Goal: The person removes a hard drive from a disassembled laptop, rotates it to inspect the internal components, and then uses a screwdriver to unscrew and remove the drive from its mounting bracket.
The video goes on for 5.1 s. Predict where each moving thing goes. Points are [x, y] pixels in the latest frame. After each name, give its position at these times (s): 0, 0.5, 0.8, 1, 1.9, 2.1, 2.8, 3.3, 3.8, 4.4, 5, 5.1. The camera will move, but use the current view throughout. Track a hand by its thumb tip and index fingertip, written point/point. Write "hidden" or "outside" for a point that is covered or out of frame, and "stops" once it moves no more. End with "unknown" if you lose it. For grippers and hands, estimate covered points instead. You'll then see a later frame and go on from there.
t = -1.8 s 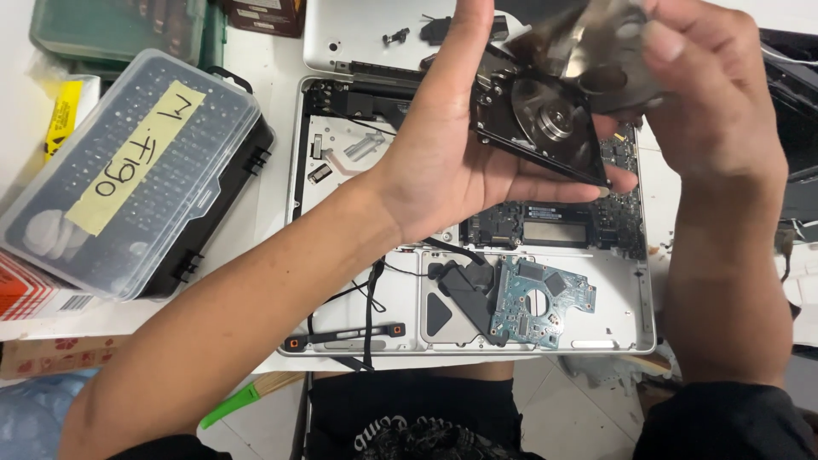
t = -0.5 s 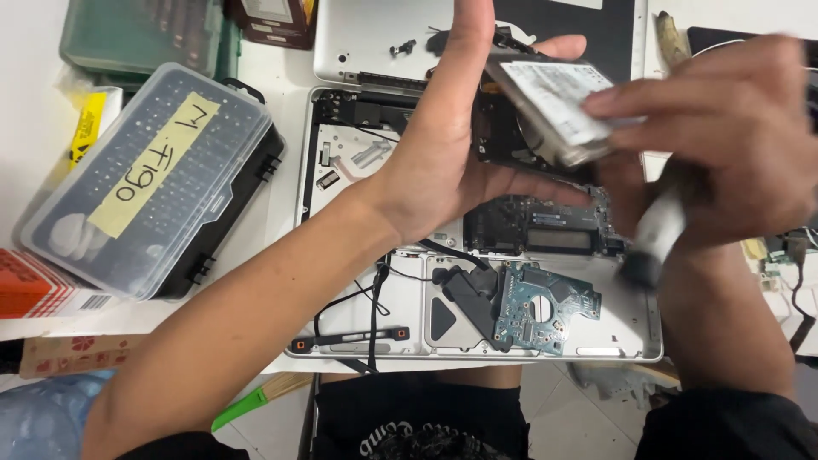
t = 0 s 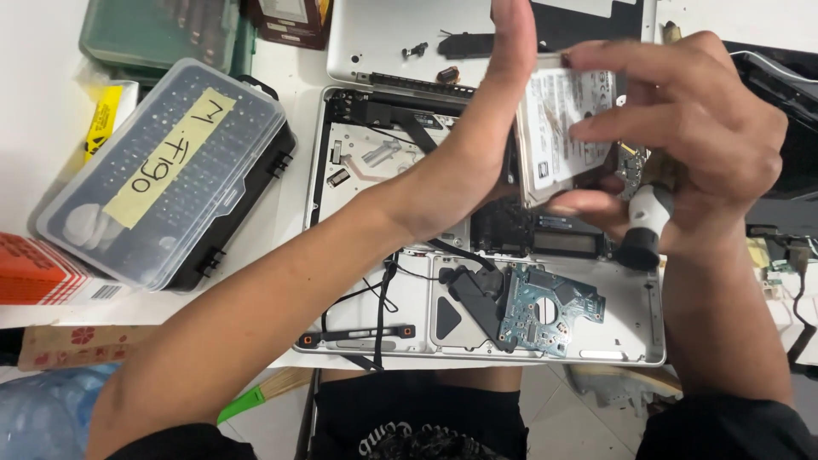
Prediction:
open black hard drive body with platter: [511, 153] [523, 168] [545, 155] [579, 147] [558, 156] [557, 153] [546, 138] [533, 107] [519, 123] [520, 127] [524, 116] [516, 115]
metal hard drive cover with white label: [566, 130] [576, 143] [597, 134] [724, 108] [577, 147] [572, 143] [560, 133] [538, 101] [527, 108] [524, 117] [532, 104] [533, 106]
precision screwdriver with black cap: [649, 211] [633, 209] [665, 209] [771, 211] [625, 229] [617, 229] [600, 214] [583, 169] [620, 144] [581, 153] [572, 158] [578, 163]
left hand: [505, 33]/[580, 20] [547, 94]/[528, 10] [540, 85]/[525, 12] [516, 36]/[655, 79] [526, 42]/[664, 52] [531, 45]/[662, 52] [529, 39]/[622, 25] [554, 27]/[598, 70] [519, 30]/[565, 71] [541, 65]/[578, 83] [555, 101]/[562, 127] [572, 115]/[574, 99]
right hand: [555, 205]/[584, 133] [550, 224]/[593, 98] [582, 224]/[634, 98] [693, 83]/[693, 39] [536, 234]/[606, 109] [523, 221]/[593, 103] [513, 201]/[562, 110] [529, 142]/[546, 57] [539, 166]/[536, 94] [534, 151]/[532, 79] [531, 126]/[546, 72] [531, 127]/[551, 75]

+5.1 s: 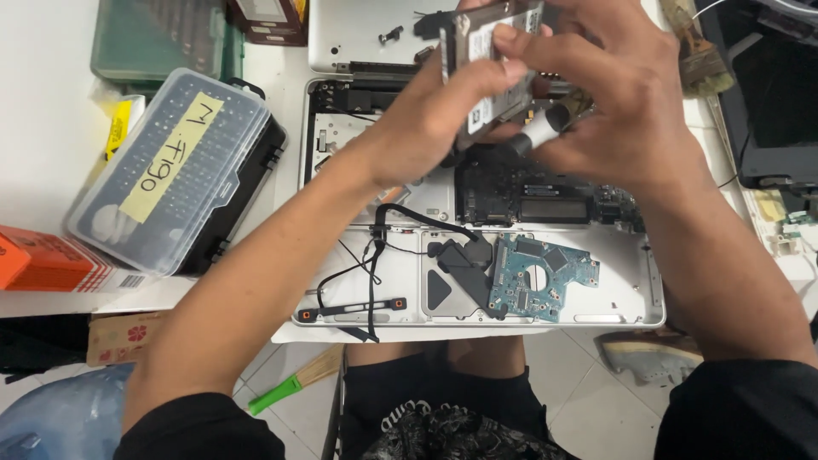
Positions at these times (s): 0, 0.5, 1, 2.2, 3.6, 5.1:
open black hard drive body with platter: [473, 79] [476, 71] [470, 83] [484, 90] [495, 96] [496, 91]
metal hard drive cover with white label: [493, 70] [500, 64] [497, 83] [500, 82] [607, 76] [593, 63]
precision screwdriver with black cap: [550, 123] [555, 149] [550, 138] [570, 121] [721, 44] [703, 76]
left hand: [518, 72]/[533, 57] [541, 104]/[536, 4] [475, 42]/[556, 37] [442, 12]/[551, 77] [509, 35]/[570, 49] [498, 33]/[560, 33]
right hand: [502, 93]/[510, 37] [503, 101]/[511, 68] [492, 119]/[501, 37] [541, 124]/[509, 32] [675, 97]/[611, 67] [623, 140]/[601, 15]

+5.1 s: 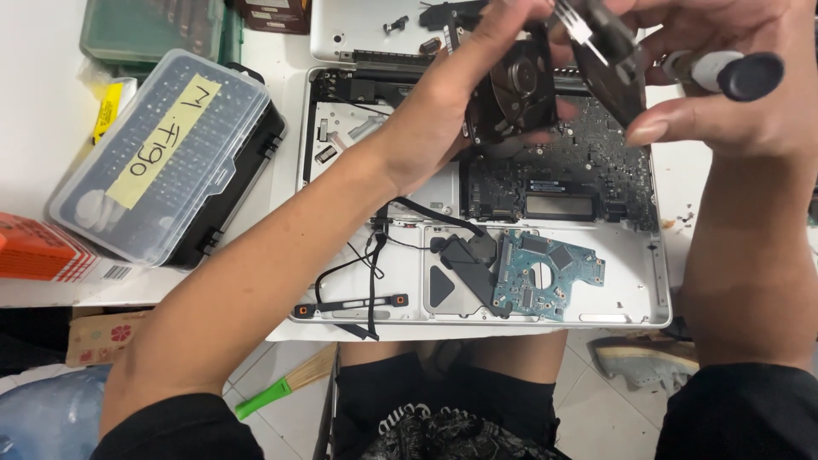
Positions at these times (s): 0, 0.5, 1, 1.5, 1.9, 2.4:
open black hard drive body with platter: [509, 79] [509, 81] [494, 71] [495, 83] [497, 94] [499, 92]
metal hard drive cover with white label: [603, 57] [607, 58] [547, 52] [533, 70] [527, 82] [527, 98]
precision screwdriver with black cap: [716, 72] [724, 70] [639, 80] [618, 104] [604, 119] [600, 124]
left hand: [519, 13]/[574, 23] [541, 24]/[584, 30] outside/[561, 8] outside/[564, 4] outside [509, 34]/outside
right hand: [633, 136]/[613, 9] [634, 135]/[602, 19] [536, 122]/[557, 22] [521, 135]/[533, 39] [533, 138]/[529, 43] [579, 123]/[530, 62]

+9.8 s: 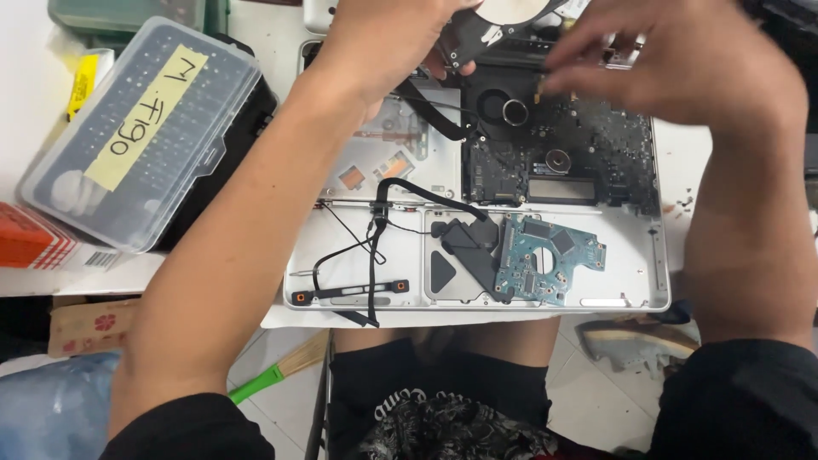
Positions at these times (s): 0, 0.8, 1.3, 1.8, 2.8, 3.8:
open black hard drive body with platter: [498, 19] [497, 28] [516, 65] [511, 35] [507, 39] [517, 73]
thin metal spacer ring: [514, 112] [518, 124] [531, 54] hidden hidden hidden
small round metal spindle clamp: [557, 161] [557, 161] [557, 161] [557, 161] [579, 158] [532, 68]
left hand: outside/[466, 9] [475, 1]/[467, 10] [516, 52]/[513, 3] [488, 15]/[484, 21] [481, 17]/[479, 13] [514, 59]/[515, 16]
right hand: [551, 84]/[552, 69] [520, 118]/[521, 107] [526, 25]/[535, 35] [579, 130]/[578, 112] [567, 159]/[562, 162] [543, 74]/[529, 50]

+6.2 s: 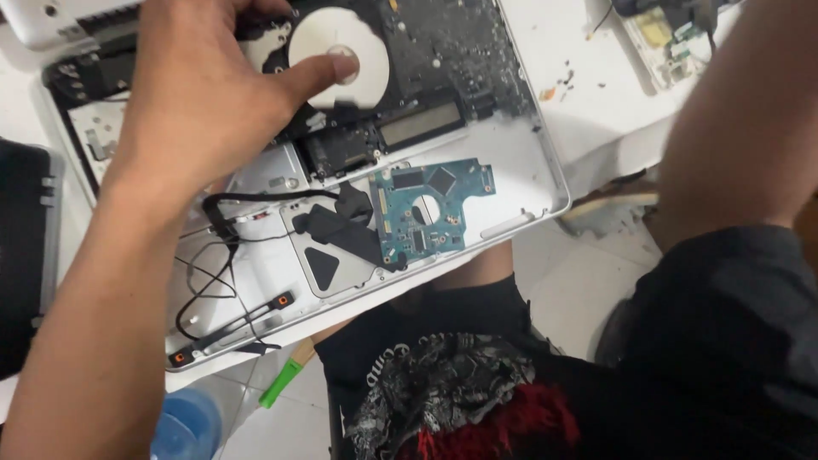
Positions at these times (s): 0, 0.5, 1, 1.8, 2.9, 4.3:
open black hard drive body with platter: [320, 66] [341, 94] [347, 114] stops
precision screwdriver with black cap: hidden [640, 110] [649, 59] [604, 32] [575, 118] outside
small round metal spindle clamp: [341, 64] [358, 84] [356, 106] [347, 107] stops
tiny screw: hidden [536, 188] [512, 136] [411, 31] [297, 65] hidden
left hand: [351, 58]/outside [361, 81]/[282, 59] [372, 97]/[361, 56] [352, 49]/[334, 61] [238, 36]/[270, 111] [278, 32]/[295, 88]

